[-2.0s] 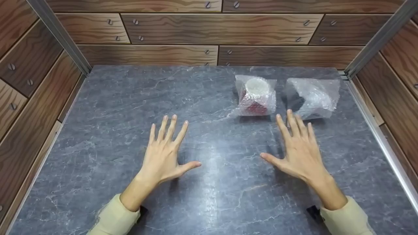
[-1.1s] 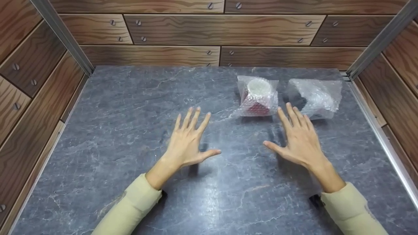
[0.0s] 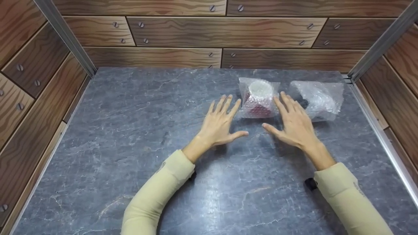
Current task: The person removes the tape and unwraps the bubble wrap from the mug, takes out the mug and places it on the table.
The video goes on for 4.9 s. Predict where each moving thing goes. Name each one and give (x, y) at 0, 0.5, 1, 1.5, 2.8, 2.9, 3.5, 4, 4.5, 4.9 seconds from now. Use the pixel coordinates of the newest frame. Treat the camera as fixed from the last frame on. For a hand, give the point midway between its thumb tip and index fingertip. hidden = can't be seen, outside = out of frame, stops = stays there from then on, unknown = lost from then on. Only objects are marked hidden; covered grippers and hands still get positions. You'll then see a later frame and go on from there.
red mug with white interior: (259, 99) (259, 99) (259, 99) (260, 99) (259, 100) (258, 100) (255, 103) (252, 105) (248, 108) (245, 110)
clear bubble wrap sheet: (259, 99) (259, 99) (259, 99) (259, 99) (259, 99) (258, 100) (255, 102) (252, 105) (248, 107) (245, 110)
left hand: (249, 120) (255, 114) (261, 110) (262, 107) (260, 106) (259, 106) (255, 109) (252, 112) (249, 115) (246, 117)
right hand: (274, 114) (273, 109) (271, 105) (271, 102) (268, 104) (267, 104) (264, 107) (261, 109) (258, 112) (255, 115)

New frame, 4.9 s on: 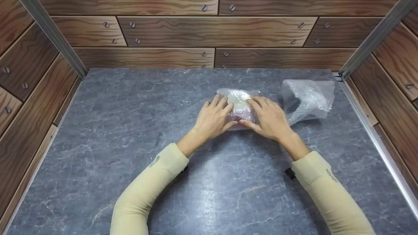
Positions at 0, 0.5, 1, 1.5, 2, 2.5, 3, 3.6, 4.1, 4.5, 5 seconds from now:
red mug with white interior: (238, 110) (235, 114) (231, 118) (228, 122) stops
clear bubble wrap sheet: (238, 109) (235, 113) (231, 118) (228, 122) (226, 124) (227, 124) (227, 124) (227, 124) stops
left hand: (240, 117) (236, 121) (232, 126) (229, 131) (227, 132) (229, 128) (230, 125) (231, 127) (230, 129) (229, 131) (228, 132)
right hand: (249, 114) (245, 118) (242, 122) (239, 127) (238, 128) (242, 130) (245, 132) (244, 132) (245, 132) stops

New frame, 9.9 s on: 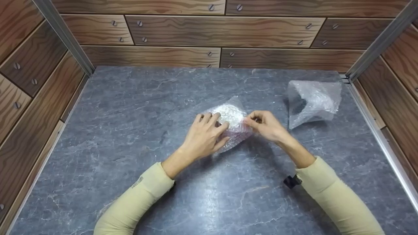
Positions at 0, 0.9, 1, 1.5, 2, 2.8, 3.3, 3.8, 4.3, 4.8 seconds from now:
left hand: (233, 134) (233, 133) (233, 133) (233, 130) (233, 122) (230, 119) (228, 116) (224, 112) (218, 105) (211, 97)

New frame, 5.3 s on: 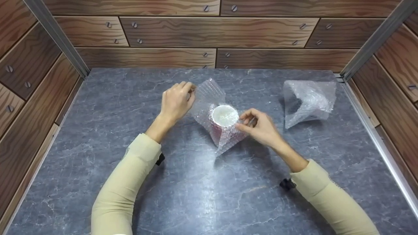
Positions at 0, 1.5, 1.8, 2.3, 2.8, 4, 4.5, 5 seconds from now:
left hand: (200, 94) (194, 92) (195, 96) (204, 110) (216, 121) (224, 126) stops

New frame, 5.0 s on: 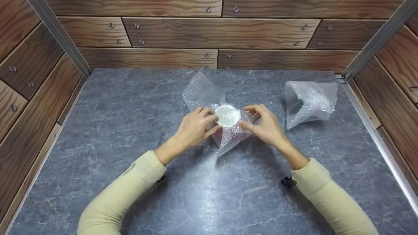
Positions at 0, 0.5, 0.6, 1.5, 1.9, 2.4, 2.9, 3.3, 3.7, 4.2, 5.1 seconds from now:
clear bubble wrap sheet: (223, 119) (223, 120) (223, 120) (223, 120) (224, 121) (225, 122) (225, 123) (226, 124) (227, 124) (227, 126) (228, 128)
right hand: (246, 120) (245, 120) (245, 121) (247, 121) (250, 122) (253, 124) (258, 129) (262, 134) (263, 137) (263, 143) (262, 153)

